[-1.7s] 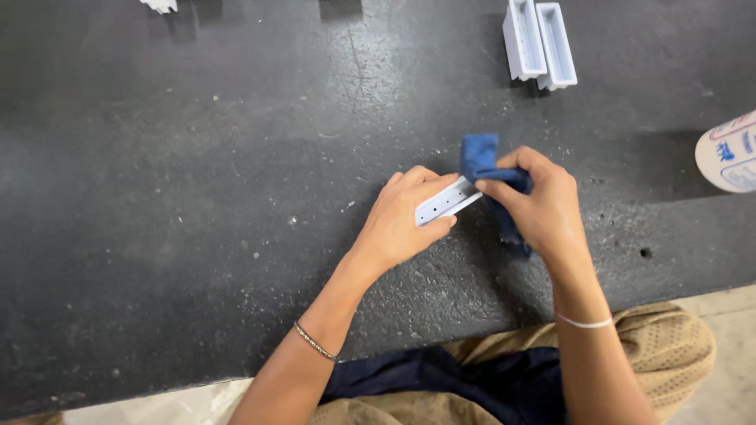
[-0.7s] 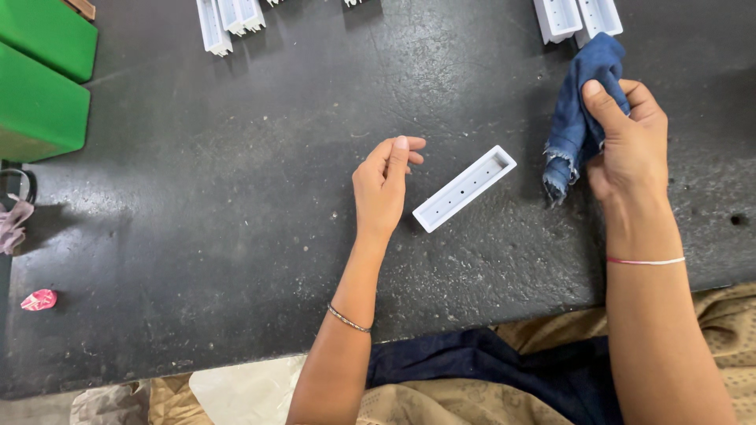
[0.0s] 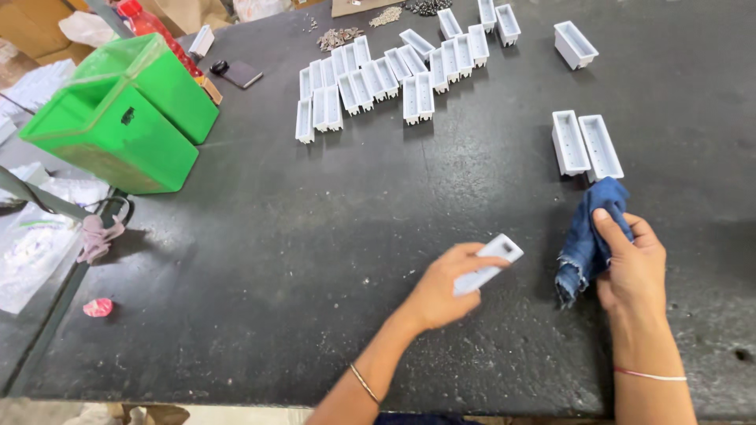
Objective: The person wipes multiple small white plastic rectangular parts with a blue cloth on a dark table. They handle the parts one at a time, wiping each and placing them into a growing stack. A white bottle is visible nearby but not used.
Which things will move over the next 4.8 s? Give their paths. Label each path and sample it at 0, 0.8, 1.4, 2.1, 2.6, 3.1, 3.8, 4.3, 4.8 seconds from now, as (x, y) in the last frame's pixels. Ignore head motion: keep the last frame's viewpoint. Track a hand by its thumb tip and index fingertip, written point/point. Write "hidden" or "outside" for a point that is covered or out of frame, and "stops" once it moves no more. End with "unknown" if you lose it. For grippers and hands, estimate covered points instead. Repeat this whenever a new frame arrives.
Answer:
blue denim cloth: (589, 236) (587, 234) (597, 228) (630, 231) (627, 231) (613, 230) (521, 217) (508, 253) (560, 237)
white rectangular plastic part: (486, 264) (399, 120) (400, 107) stops
white rectangular plastic part: (569, 142) (569, 142) (569, 142) (570, 143) (488, 232) (460, 216) (449, 219) stops
white rectangular plastic part: (600, 148) (600, 148) (600, 148) (601, 151) (512, 239) (497, 242) (491, 248) (503, 249) (506, 263)
left hand: (471, 293)/(497, 262) (404, 147)/(397, 129) (410, 131)/(399, 98) (600, 185)/(599, 177) (489, 277)/(500, 268) (460, 265)/(468, 238) (497, 291)/(472, 248) (485, 289)/(470, 269) (475, 287)/(470, 264)
right hand: (601, 215)/(608, 215) (599, 211)/(604, 211) (617, 209)/(622, 209) (668, 211)/(670, 213) (657, 208)/(659, 210) (636, 207)/(642, 211) (514, 217)/(529, 206) (506, 263)/(519, 257) (555, 236)/(567, 229)

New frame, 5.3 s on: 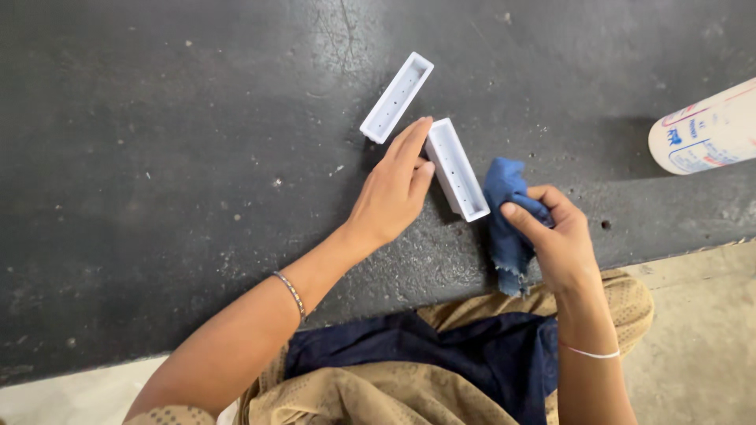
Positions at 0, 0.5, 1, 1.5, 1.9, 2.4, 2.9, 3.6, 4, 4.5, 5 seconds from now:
blue denim cloth: (509, 218) (483, 203) (493, 200) (490, 135) (511, 250) (515, 219) (494, 208) (493, 207) (485, 113) (491, 231) (546, 240)
white rectangular plastic part: (457, 170) (461, 164) (463, 165) (464, 167) (464, 168) (463, 167) (462, 164) (462, 161) (461, 160) (460, 165) (500, 132)
left hand: (429, 166)/(423, 117) (459, 159)/(431, 112) (458, 151)/(442, 114) (458, 151)/(442, 113) (458, 151)/(440, 118) (471, 156)/(439, 116) (460, 153)/(439, 108) (457, 151)/(440, 105) (459, 151)/(442, 106) (458, 154)/(441, 109) (500, 117)/(483, 81)
right hand: (507, 207)/(513, 200) (486, 217)/(500, 209) (486, 201)/(504, 200) (477, 142)/(495, 145) (503, 245)/(515, 242) (511, 217)/(523, 209) (481, 198)/(500, 198) (481, 202)/(507, 200) (475, 125)/(497, 123) (487, 232)/(509, 230) (554, 233)/(564, 233)

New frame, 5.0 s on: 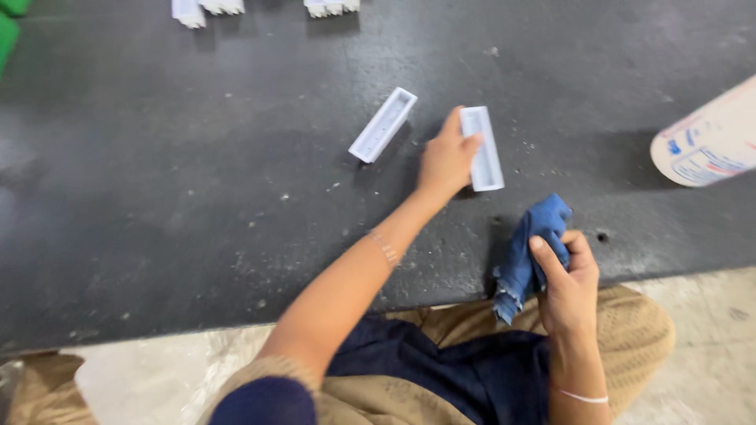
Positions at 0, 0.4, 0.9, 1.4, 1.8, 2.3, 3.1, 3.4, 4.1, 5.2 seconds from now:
blue denim cloth: (530, 250) (529, 254) (479, 194) (409, 112) (361, 151) (405, 131) (445, 112) (455, 132) (438, 173) (425, 101)
white rectangular plastic part: (383, 124) (383, 124) (408, 141) (402, 144) (407, 141) (405, 143) (404, 141) (404, 146) (392, 162) (398, 129)
white rectangular plastic part: (482, 149) (523, 123) stops
left hand: (480, 135)/(464, 105) (469, 132)/(448, 75) (385, 169)/(361, 128) (387, 164)/(353, 114) (380, 165)/(342, 111) (388, 168)/(352, 114) (387, 169)/(364, 121) (384, 167)/(379, 141) (370, 142)/(360, 122) (380, 154)/(392, 133)
right hand: (537, 243)/(548, 243) (535, 244)/(547, 243) (476, 184)/(493, 178) (410, 126)/(418, 109) (366, 162)/(372, 146) (403, 148)/(411, 138) (437, 117)/(453, 101) (447, 129)/(460, 118) (426, 180)/(442, 171) (420, 109)/(436, 100)

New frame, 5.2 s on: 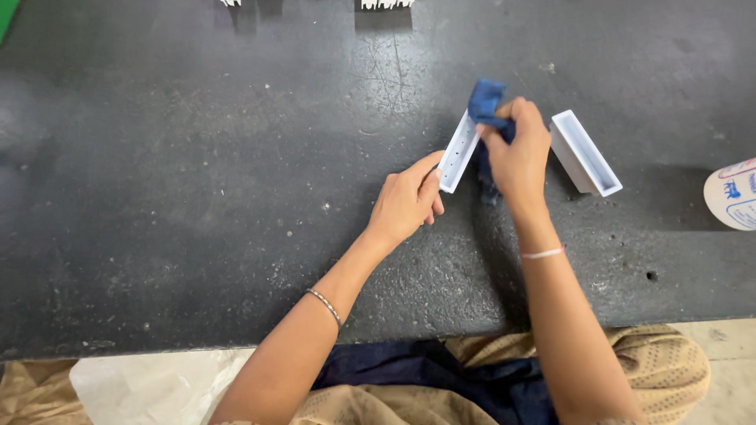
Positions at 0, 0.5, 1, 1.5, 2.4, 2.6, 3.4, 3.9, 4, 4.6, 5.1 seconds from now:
blue denim cloth: (488, 122) (543, 235) (644, 262) (647, 269) (640, 263) (635, 263) (627, 254) (624, 261) (625, 258) (623, 257) (637, 267)
white rectangular plastic part: (461, 150) (463, 158) (487, 153) (574, 172) (564, 151) (539, 123) outside outside stops
white rectangular plastic part: (586, 152) (586, 152) (586, 152) (586, 152) (587, 151) (567, 125) outside stops
white rectangular plastic part: hidden hidden hidden hidden outside outside outside outside outside outside (546, 108)
left hand: (436, 173)/(448, 151) (440, 175)/(437, 156) (494, 187)/(468, 153) (587, 205)/(558, 167) (600, 196)/(600, 180) (577, 169)/(581, 150) (459, 17)/outside (513, 40)/outside (535, 45)/outside (545, 27)/outside (512, 188)/(526, 151)
right hand: (480, 128)/(500, 122) (542, 232)/(555, 227) (651, 253)/(666, 259) (654, 258)/(669, 263) (646, 256)/(664, 265) (644, 257)/(662, 264) (627, 248)/(639, 260) (627, 245)/(644, 252) (626, 246)/(642, 252) (623, 249)/(643, 253) (644, 251)/(663, 256)

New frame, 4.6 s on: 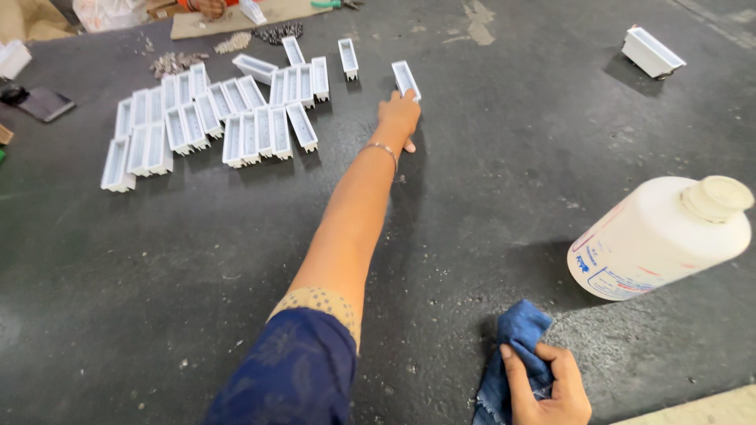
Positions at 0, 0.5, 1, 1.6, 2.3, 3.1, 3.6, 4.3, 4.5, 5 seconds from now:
blue denim cloth: (512, 357) (518, 371) (526, 371) (512, 364) (358, 305) (388, 300) (355, 338) (236, 272) (232, 269) (253, 260)
white rectangular plastic part: (406, 81) (386, 220) (354, 344) (367, 330) (362, 321) (371, 318) (316, 341) (370, 295) (433, 253) (408, 254)
left hand: (410, 138)/(413, 111) (380, 301)/(382, 262) (313, 322)/(312, 310) (354, 339)/(357, 311) (343, 313)/(340, 311) (348, 311)/(347, 310) (309, 330)/(330, 281) (193, 246)/(224, 237) (189, 245)/(212, 236) (216, 231)/(230, 220)
right hand: (509, 347)/(530, 349) (517, 350)/(541, 353) (523, 356)/(547, 362) (509, 345)/(530, 348) (364, 318)/(364, 297) (384, 308)/(392, 284) (356, 345)/(373, 321) (386, 315)/(397, 287) (438, 281)/(458, 265) (417, 254)/(459, 217)

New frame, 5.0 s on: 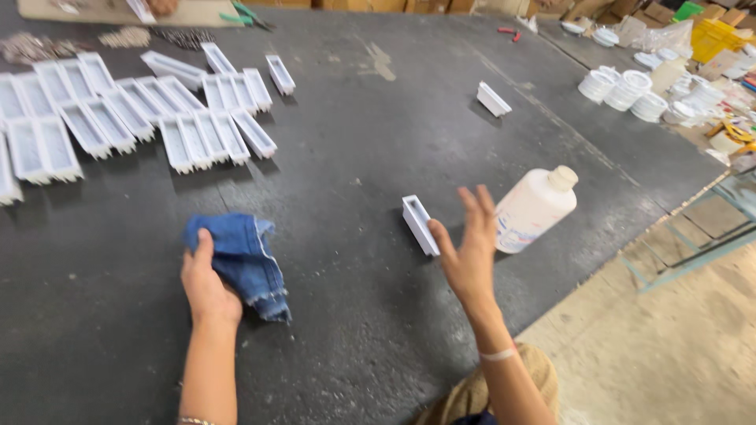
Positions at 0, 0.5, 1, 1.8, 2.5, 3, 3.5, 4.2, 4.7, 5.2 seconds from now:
white rectangular plastic part: (421, 226) (422, 225) (412, 212) (404, 192) (405, 181) (400, 170) (392, 67) stops
left hand: (203, 233)/(207, 224) (212, 231)/(220, 225) (214, 229)/(223, 222) (216, 230)/(225, 222) (216, 230)/(227, 224) (219, 230)/(228, 224) (221, 234)/(230, 227) (216, 234)/(225, 227) (216, 233)/(223, 226) (229, 230)/(234, 225)
right hand: (429, 224)/(458, 194) (431, 259)/(436, 235) (416, 239)/(422, 231) (408, 222)/(414, 207) (397, 228)/(401, 216) (386, 213)/(393, 199) (378, 141)/(392, 128) (384, 170)/(397, 154) (385, 210)/(393, 193) (393, 208)/(400, 192)

